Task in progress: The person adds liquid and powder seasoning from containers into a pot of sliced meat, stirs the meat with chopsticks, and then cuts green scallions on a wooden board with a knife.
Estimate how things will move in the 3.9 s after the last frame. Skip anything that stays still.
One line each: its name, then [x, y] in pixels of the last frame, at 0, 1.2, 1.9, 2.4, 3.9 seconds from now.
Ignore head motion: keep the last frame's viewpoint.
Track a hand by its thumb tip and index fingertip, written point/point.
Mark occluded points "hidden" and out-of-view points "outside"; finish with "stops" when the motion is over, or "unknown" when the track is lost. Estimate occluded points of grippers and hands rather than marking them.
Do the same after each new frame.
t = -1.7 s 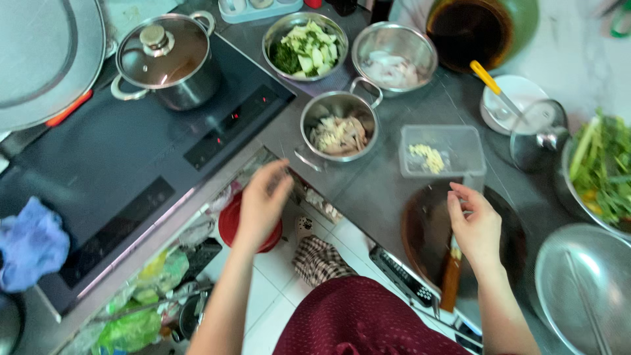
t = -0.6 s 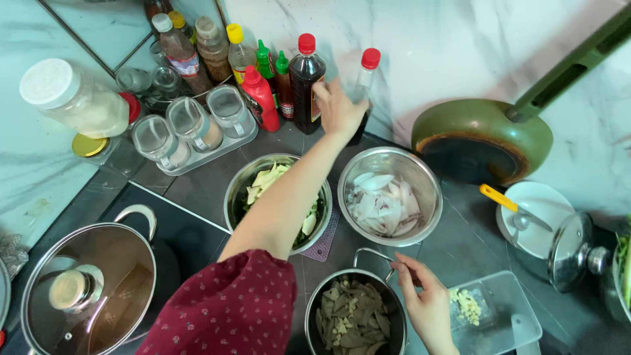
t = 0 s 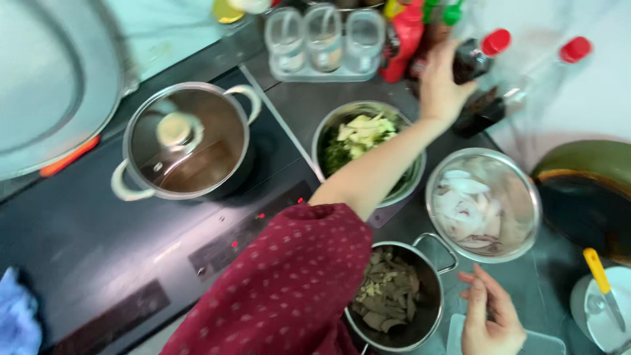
dark sauce bottle with red and yellow label: [456, 67] outside outside outside outside
red bottle cap: [496, 41] outside outside outside [356, 260]
left hand: [477, 80]/[460, 36] outside outside outside [356, 280]/[358, 255]
right hand: [476, 283]/[479, 269] outside outside outside outside

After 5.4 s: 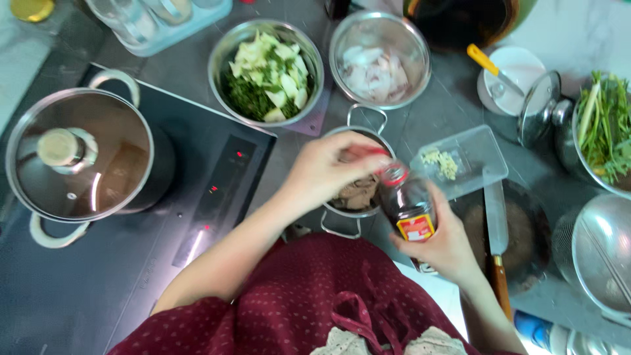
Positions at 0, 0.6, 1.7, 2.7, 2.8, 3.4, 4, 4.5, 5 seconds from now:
dark sauce bottle with red and yellow label: [408, 208] [395, 210] [383, 198] [375, 190] [374, 192] [373, 197] [374, 195] [377, 200] outside
red bottle cap: [373, 155] [410, 162] [407, 154] [389, 150] [393, 153] [428, 159] [399, 157] [393, 137] outside
left hand: [378, 159]/[377, 148] [375, 189]/[400, 168] [388, 172]/[395, 141] [377, 153]/[358, 151] [377, 158]/[359, 155] [371, 172]/[401, 151] [350, 132]/[345, 87] [359, 174]/[358, 149] [269, 150]/[248, 115]
right hand: [394, 239]/[423, 181] [389, 243]/[407, 182] [382, 230]/[411, 173] [381, 221]/[410, 162] [380, 225]/[409, 164] [381, 231]/[410, 170] [381, 231]/[410, 171] [389, 237]/[386, 161] outside

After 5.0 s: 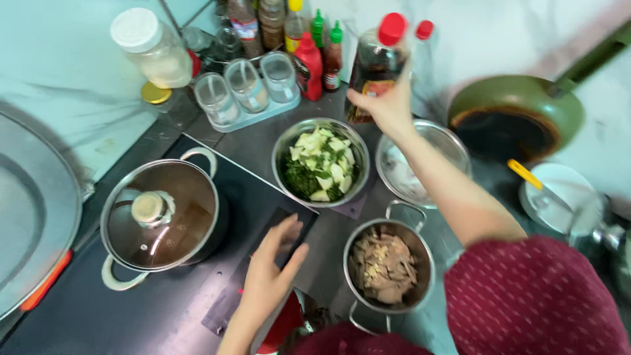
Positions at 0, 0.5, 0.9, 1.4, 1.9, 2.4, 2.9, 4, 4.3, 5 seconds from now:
dark sauce bottle with red and yellow label: [374, 74] [353, 64] [355, 76] stops
red bottle cap: [392, 28] [356, 13] stops
clear lidded container of beige seasoning: [246, 87] [246, 87] [246, 87] [242, 71] [269, 168] [302, 258] [329, 272] [325, 262] [326, 264] [307, 257]
small plastic seasoning spoon: hidden hidden [240, 66] [238, 62] [273, 179] [303, 288] [327, 310] [430, 302] [437, 288] hidden
left hand: [307, 250]/[294, 215] [267, 141]/[262, 129] [237, 99]/[243, 105] [247, 80]/[257, 84] [266, 217]/[270, 210] [294, 315]/[295, 304] [308, 326]/[311, 315] [302, 311]/[306, 294] [301, 311]/[303, 291] [282, 286]/[296, 287]
right hand: [351, 94]/[389, 54] [331, 63]/[367, 36] [333, 93]/[355, 70] [325, 125]/[317, 117] [296, 172]/[287, 152] [316, 295]/[327, 313] [331, 313]/[341, 313] [444, 317]/[450, 312] [453, 305]/[459, 303] [379, 256]/[377, 244]

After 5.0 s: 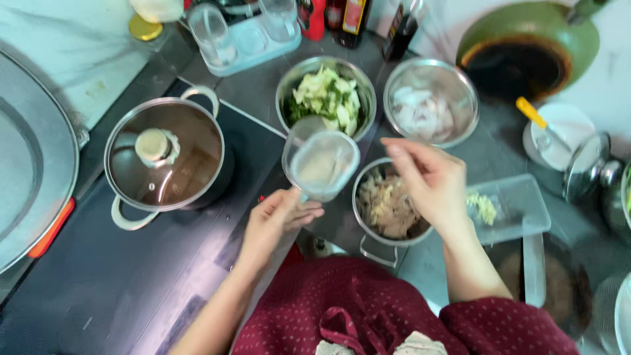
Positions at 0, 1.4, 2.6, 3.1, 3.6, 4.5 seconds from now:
clear lidded container of beige seasoning: [320, 161] [255, 29] stops
clear lidded container of white seasoning: [212, 35] [205, 1] [314, 196] [320, 207] [328, 209] [352, 204]
small plastic seasoning spoon: hidden hidden [312, 208] [326, 231] [347, 223] [376, 211]
left hand: [295, 193]/[308, 198] [224, 29]/[241, 43] [301, 254]/[303, 240] [310, 266]/[308, 252] [315, 264]/[316, 253] [336, 250]/[336, 240]
right hand: [394, 149]/[391, 140] [365, 124]/[360, 122] [324, 216]/[338, 211] [323, 243]/[336, 237] [351, 224]/[357, 222] [402, 213]/[403, 213]

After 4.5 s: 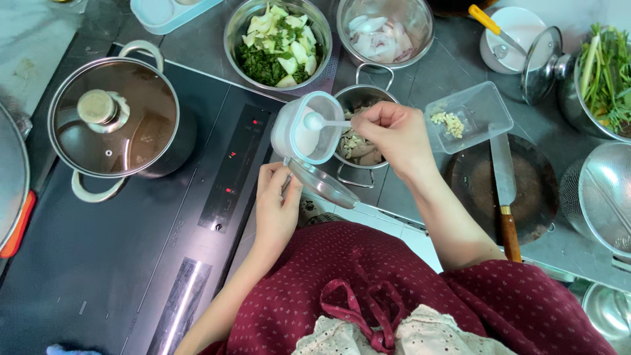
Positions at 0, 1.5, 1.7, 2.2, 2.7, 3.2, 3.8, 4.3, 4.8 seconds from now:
clear lidded container of white seasoning: [308, 128] [289, 120] [289, 122] [300, 140] outside [147, 10] stops
small plastic seasoning spoon: [327, 122] [399, 102] [402, 102] hidden hidden hidden hidden hidden hidden
pair of long metal chopsticks with wooden handles: [609, 202] [609, 202] [609, 202] [609, 202] [609, 202] [609, 202] [609, 202] [621, 237] [626, 167]
left hand: [300, 175]/[298, 167] [282, 169]/[281, 157] [281, 169]/[279, 157] [275, 167]/[281, 169] [149, 8]/[163, 17] [161, 14]/[154, 19] [305, 153]/[299, 134] [402, 168]/[405, 157] [547, 255]/[539, 239]
right hand: [356, 122]/[358, 124] [415, 125]/[418, 121] [413, 130]/[415, 126] [341, 129]/[338, 114] [336, 97]/[332, 80] [384, 107]/[386, 99] [504, 210]/[512, 206] [591, 237]/[616, 225] [562, 199]/[551, 191]

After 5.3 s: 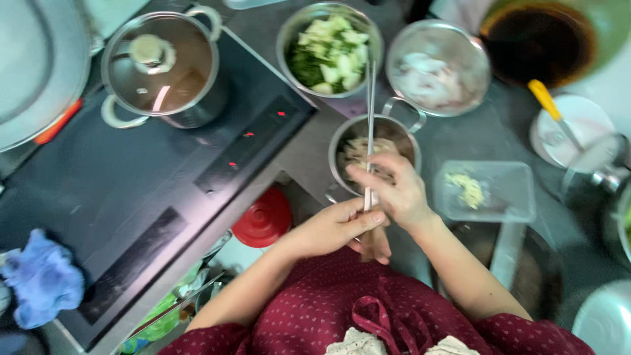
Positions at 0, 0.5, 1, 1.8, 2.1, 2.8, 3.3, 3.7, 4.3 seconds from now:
pair of long metal chopsticks with wooden handles: [370, 163] [304, 94] [336, 82] [407, 96] [394, 132] [352, 150] [387, 107] [392, 119] [352, 129]
glass pot lid with cream knob: [160, 63] [129, 59] [125, 55] [118, 49] [124, 49] stops
small steel pot of sliced meat: [375, 156] [375, 156] [375, 156] [375, 156] [375, 156] [357, 132] [347, 136] stops
left hand: [376, 211]/[379, 222] [137, 48]/[94, 30] unknown
right hand: [362, 181]/[357, 170] [334, 98]/[335, 86] [363, 86]/[365, 80] [428, 98]/[430, 89] [404, 137]/[404, 136] [351, 169]/[349, 162] [393, 121]/[393, 115] [385, 146]/[380, 141] [357, 154]/[355, 146]

